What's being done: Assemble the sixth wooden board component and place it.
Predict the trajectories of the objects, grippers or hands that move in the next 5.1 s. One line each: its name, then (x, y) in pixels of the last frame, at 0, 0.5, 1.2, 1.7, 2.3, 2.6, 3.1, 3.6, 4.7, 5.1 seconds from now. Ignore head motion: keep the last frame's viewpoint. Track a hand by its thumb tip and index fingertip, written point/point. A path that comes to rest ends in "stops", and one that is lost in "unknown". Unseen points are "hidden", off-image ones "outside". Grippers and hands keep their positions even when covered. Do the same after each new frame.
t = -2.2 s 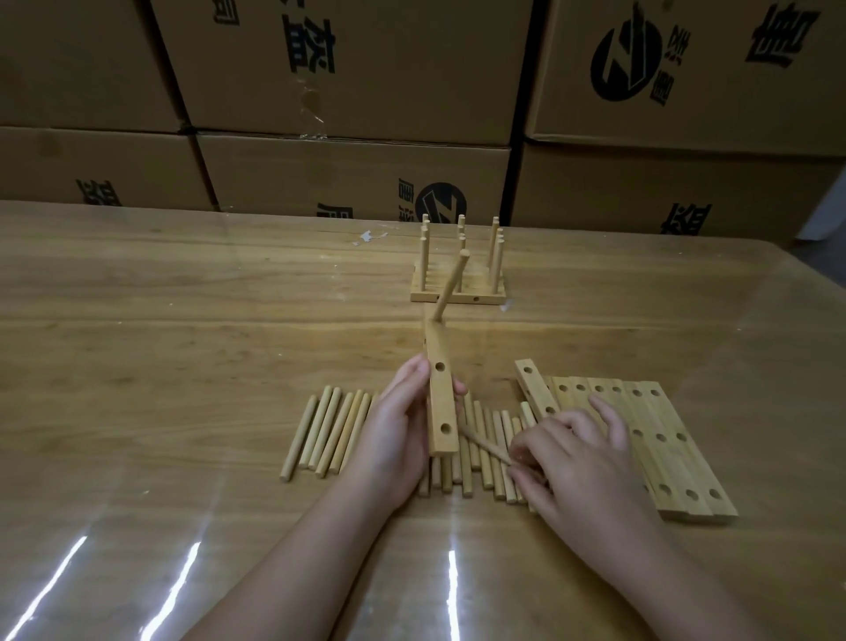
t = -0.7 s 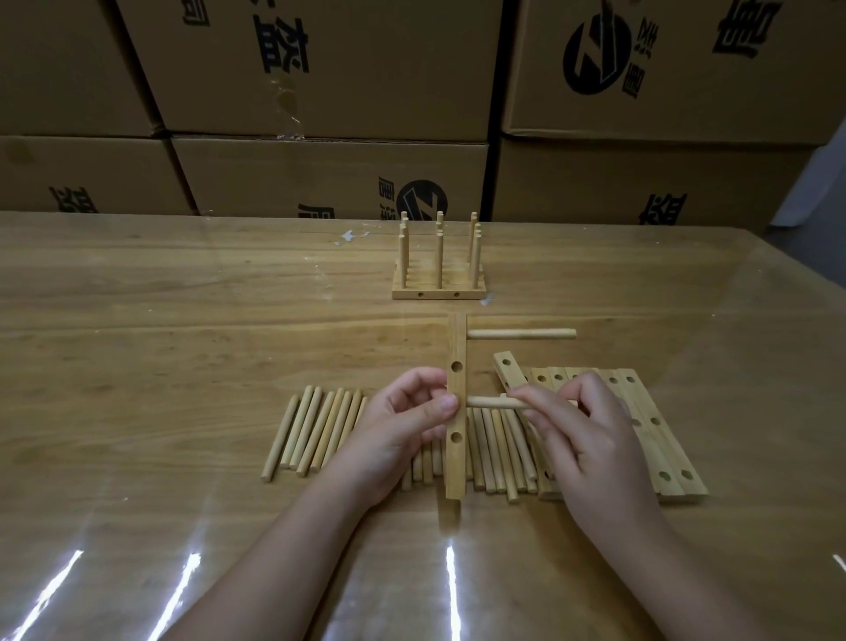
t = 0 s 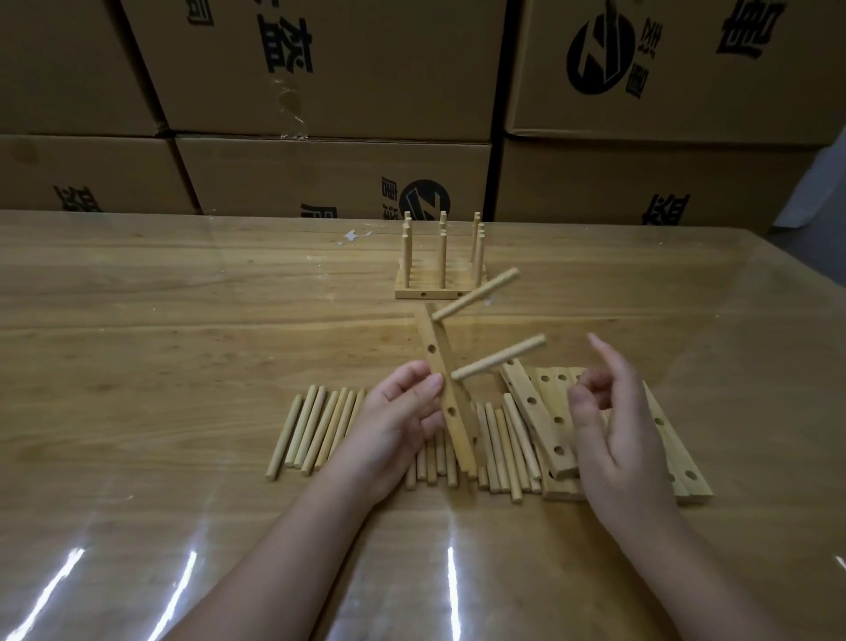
wooden bar with holes and one peg: (447, 391) (429, 372) (411, 368) (406, 367) (412, 368) (421, 370) (421, 371) (412, 365) (413, 365) (445, 374)
wooden dowel: (498, 357) (458, 319) (452, 335) (447, 342) (465, 354) (480, 366) (479, 369) (467, 353) (467, 355) (474, 327)
wooden dowel: (521, 430) (511, 414) (495, 420) (479, 432) (476, 426) (481, 430) (480, 433) (481, 415) (482, 418) (531, 367)
left hand: (446, 384)/(459, 369) (424, 369)/(427, 361) (409, 360)/(420, 350) (404, 359)/(417, 355) (411, 363)/(425, 360) (422, 371)/(432, 352) (416, 369)/(428, 349) (409, 365)/(416, 344) (409, 364)/(423, 350) (434, 373)/(441, 356)
right hand: (571, 390)/(579, 334) (516, 455)/(511, 421) (510, 441)/(506, 427) (493, 445)/(485, 434) (505, 433)/(493, 419) (503, 436)/(493, 426) (498, 441)/(487, 427) (527, 415)/(512, 400) (524, 417)/(516, 411) (513, 432)/(512, 383)

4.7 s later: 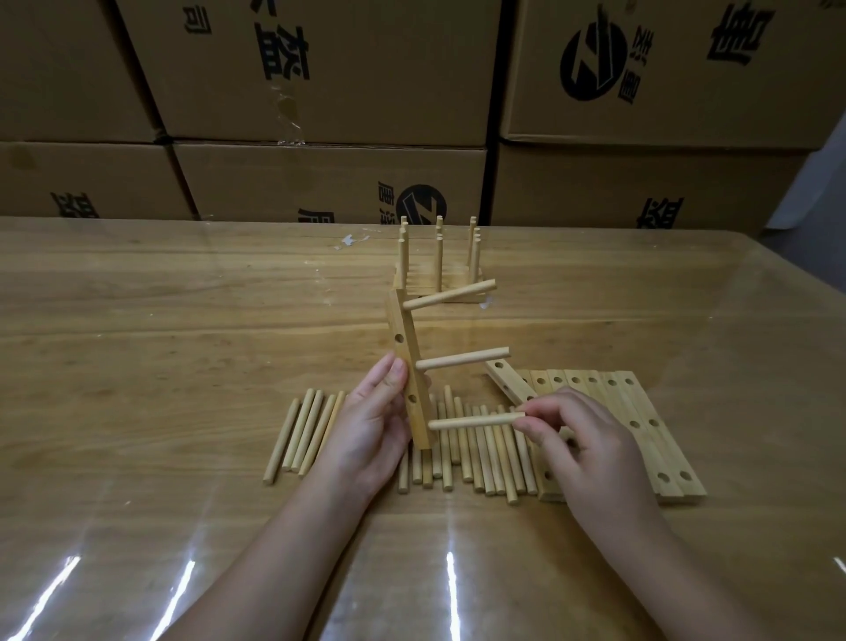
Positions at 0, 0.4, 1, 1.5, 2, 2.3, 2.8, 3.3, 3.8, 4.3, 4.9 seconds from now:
wooden bar with holes and one peg: (410, 369) (440, 376) (479, 386) (459, 381) (439, 320) (439, 307) stops
wooden bar with holes: (512, 385) (512, 385) (512, 385) (512, 385) (512, 385) (512, 385) (512, 385) (512, 385) (512, 385) (555, 377) (484, 392)
wooden dowel: (463, 358) (470, 330) (486, 331) (459, 329) (442, 283) (439, 274) (438, 305) (443, 271) stops
wooden dowel: (477, 420) (525, 369) (546, 337) (514, 327) (480, 285) (474, 275) (479, 309) (479, 271) stops
left hand: (406, 367)/(419, 354) (430, 376)/(437, 359) (425, 385)/(424, 361) (400, 386)/(396, 366) (400, 319)/(392, 303) (402, 306)/(390, 293) (410, 301)/(397, 292) (406, 294)/(397, 293) (412, 298)/(397, 295) (402, 303)/(392, 293) (480, 386)/(491, 400)
right hand: (519, 419)/(511, 414) (508, 433)/(507, 386) (553, 396)/(557, 366) (543, 406)/(539, 387) (526, 421)/(517, 413) (524, 422)/(515, 416) (526, 421)/(514, 418) (525, 420)/(514, 416) (519, 428)/(510, 420) (542, 416)/(529, 392) (494, 432)/(497, 399)

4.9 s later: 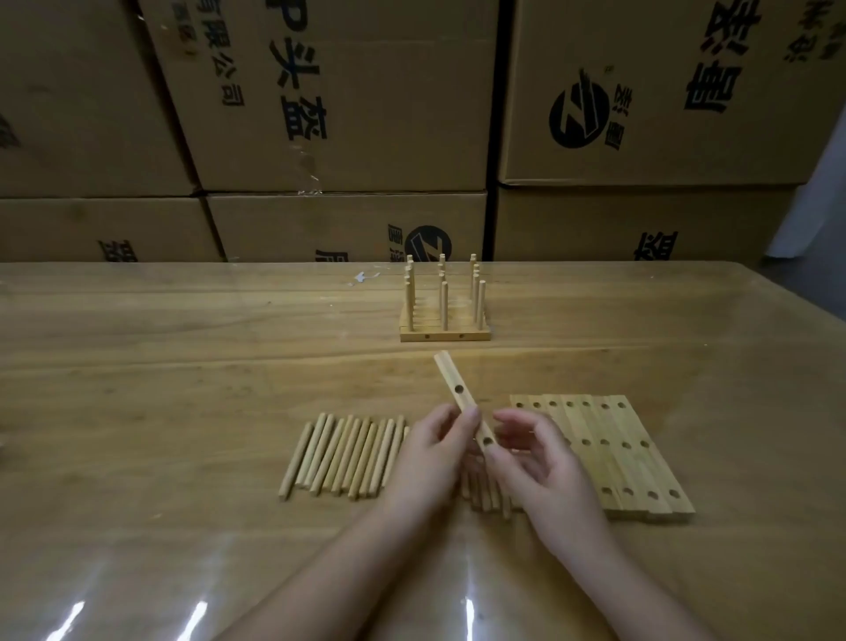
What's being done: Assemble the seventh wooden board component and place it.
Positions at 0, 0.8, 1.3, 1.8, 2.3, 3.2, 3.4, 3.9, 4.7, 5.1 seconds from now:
wooden bar with holes: (469, 407) (428, 421) (430, 421) (439, 414) (444, 421) (445, 403) (447, 405) stops
wooden dowel: hidden (500, 484) (504, 460) (520, 417) (516, 400) (509, 399) (510, 399) (513, 403) stops
left hand: (475, 408)/(487, 421) (422, 404)/(449, 399) (424, 408)/(452, 395) (426, 413)/(438, 383) (433, 415)/(450, 388) (432, 417)/(452, 384) (434, 420)/(452, 387) (431, 422)/(452, 390) (435, 415)/(449, 391) (443, 424)/(452, 388)
right hand: (487, 449)/(489, 418) (483, 529)/(469, 437) (496, 461)/(476, 441) (524, 433)/(514, 435) (530, 425)/(521, 392) (529, 422)/(517, 392) (534, 423)/(519, 393) (536, 420)/(521, 398) (524, 421)/(516, 404) (532, 421)/(520, 427)

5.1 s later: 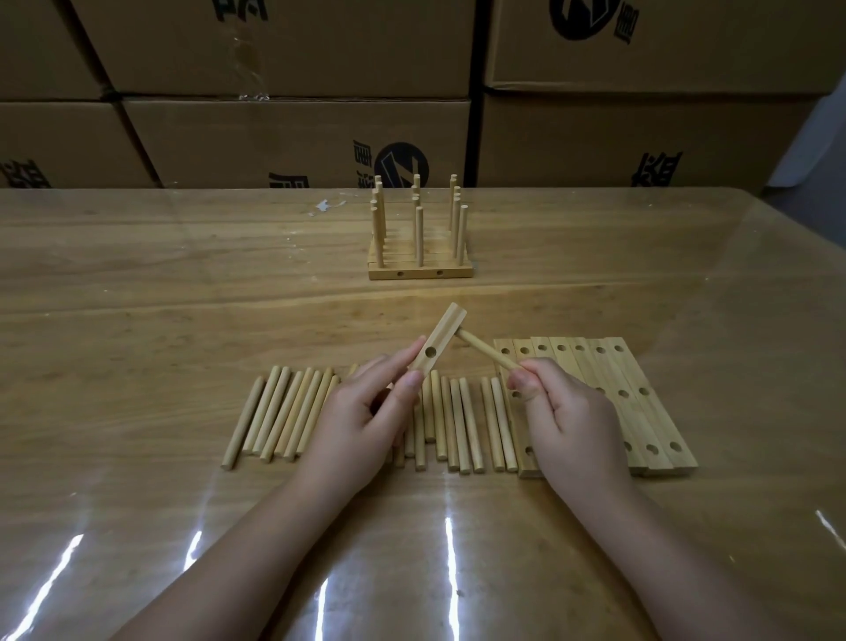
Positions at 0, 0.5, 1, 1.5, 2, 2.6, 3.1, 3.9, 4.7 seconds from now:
wooden bar with holes: (427, 355) (424, 357) (349, 358) (369, 366) (382, 371) (399, 363) (413, 379) (425, 384) (403, 362)
wooden dowel: (496, 354) (492, 354) (340, 254) (385, 263) (441, 288) (452, 270) (466, 285) (496, 303) (441, 261)
wooden dowel: (472, 424) (472, 424) (472, 424) (477, 411) (460, 395) (461, 365) (538, 390) (499, 392) (464, 341)
left hand: (415, 379)/(426, 335) (415, 381)/(426, 332) (339, 332)/(368, 321) (357, 338)/(385, 322) (381, 351)/(398, 332) (400, 370)/(405, 340) (411, 386)/(422, 354) (417, 400)/(422, 351) (399, 364)/(418, 338)
right hand: (521, 372)/(506, 378) (513, 370)/(493, 379) (445, 508)/(434, 380) (463, 429)/(460, 392) (488, 405)/(468, 375) (493, 375)/(476, 364) (495, 383)/(486, 375) (484, 394)/(467, 382) (541, 346)/(503, 334)

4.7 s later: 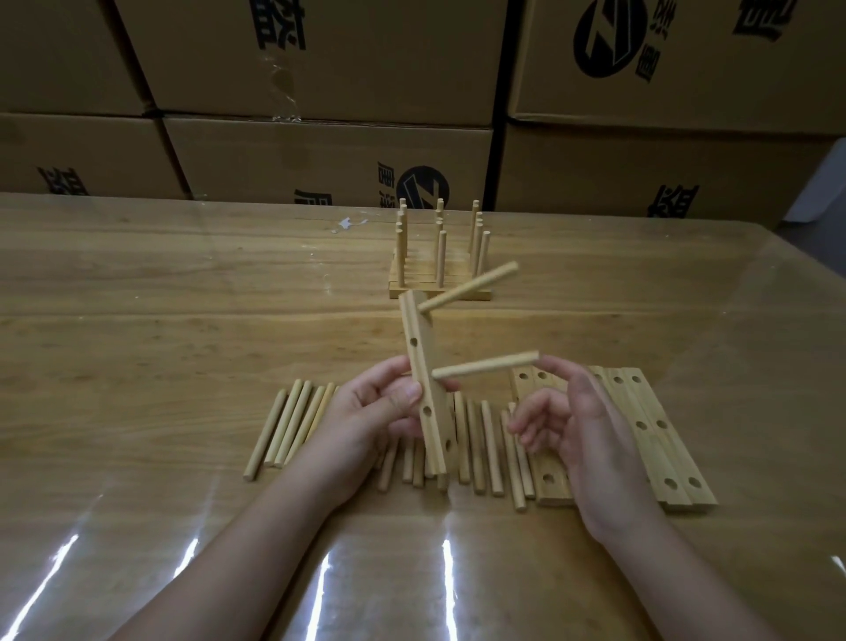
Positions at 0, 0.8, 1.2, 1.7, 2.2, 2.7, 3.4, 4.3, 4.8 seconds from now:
wooden bar with holes: (427, 383) (407, 365) (404, 362) (389, 352) (392, 355) (411, 365) (423, 374) (415, 368) (442, 391)
wooden dowel: (468, 287) (405, 263) (389, 268) (376, 257) (386, 258) (440, 269) (467, 284) (444, 272) (493, 307)
wooden dowel: (485, 365) (432, 320) (436, 313) (428, 311) (437, 318) (472, 342) (487, 359) (475, 343) (507, 381)
wooden dowel: (492, 448) (477, 441) (506, 411) (505, 395) (494, 403) (491, 415) (493, 423) (499, 408) (527, 453)
left hand: (424, 385)/(441, 360) (396, 366)/(421, 345) (404, 374)/(420, 347) (397, 368)/(409, 327) (399, 375)/(411, 329) (418, 387)/(431, 349) (425, 396)/(440, 356) (423, 388)/(435, 350) (441, 405)/(458, 372)
right hand: (567, 376)/(526, 361) (468, 479)/(457, 400) (526, 398)/(495, 408) (538, 398)/(509, 390) (517, 406)/(497, 403) (523, 403)/(500, 407) (518, 410)/(494, 412) (556, 376)/(539, 370) (561, 385)/(545, 358)

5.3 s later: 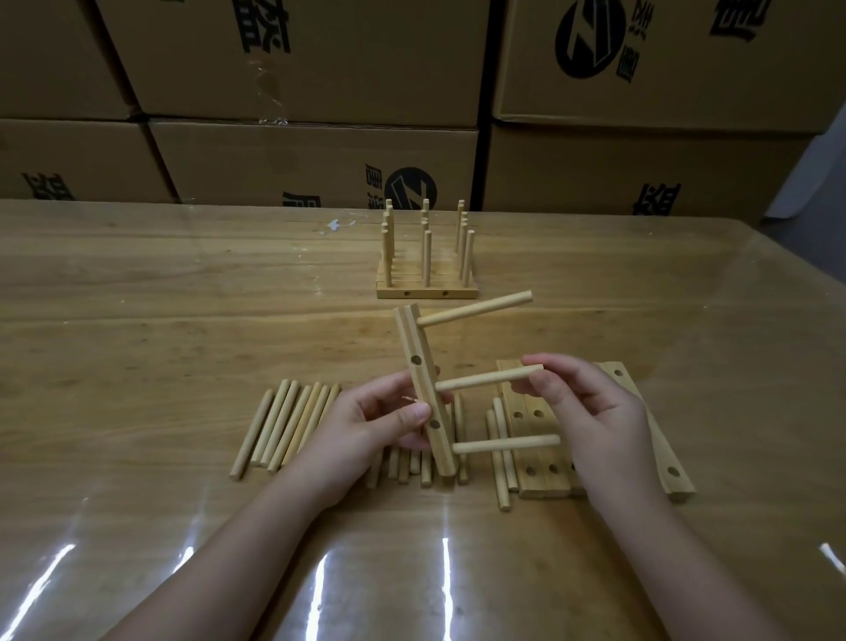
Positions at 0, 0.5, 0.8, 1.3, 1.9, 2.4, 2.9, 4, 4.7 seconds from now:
wooden bar with holes: (427, 391) (395, 374) (408, 375) (455, 379) (447, 386) (446, 373) (432, 323) (426, 301) (426, 300)
wooden dowel: (475, 309) (373, 279) (359, 290) (388, 316) (373, 333) (373, 316) (387, 283) (381, 266) (382, 264)
wooden dowel: (490, 378) (434, 324) (431, 318) (460, 319) (443, 330) (442, 319) (433, 283) (426, 268) (426, 267)
wooden dowel: (506, 444) (490, 360) (498, 339) (523, 318) (505, 325) (500, 320) (479, 282) (465, 268) (465, 267)
left hand: (425, 402)/(445, 370) (401, 393)/(405, 362) (412, 389)/(406, 363) (383, 386)/(386, 362) (380, 399)/(377, 368) (372, 377)/(376, 348) (384, 326)/(382, 307) (403, 302)/(373, 297) (402, 298)/(376, 305)
right hand: (540, 378)/(524, 355) (492, 402)/(480, 375) (484, 411)/(483, 389) (535, 378)/(535, 359) (522, 385)/(519, 364) (529, 378)/(528, 357) (510, 388)/(497, 383) (504, 393)/(492, 393) (501, 397)/(489, 400)

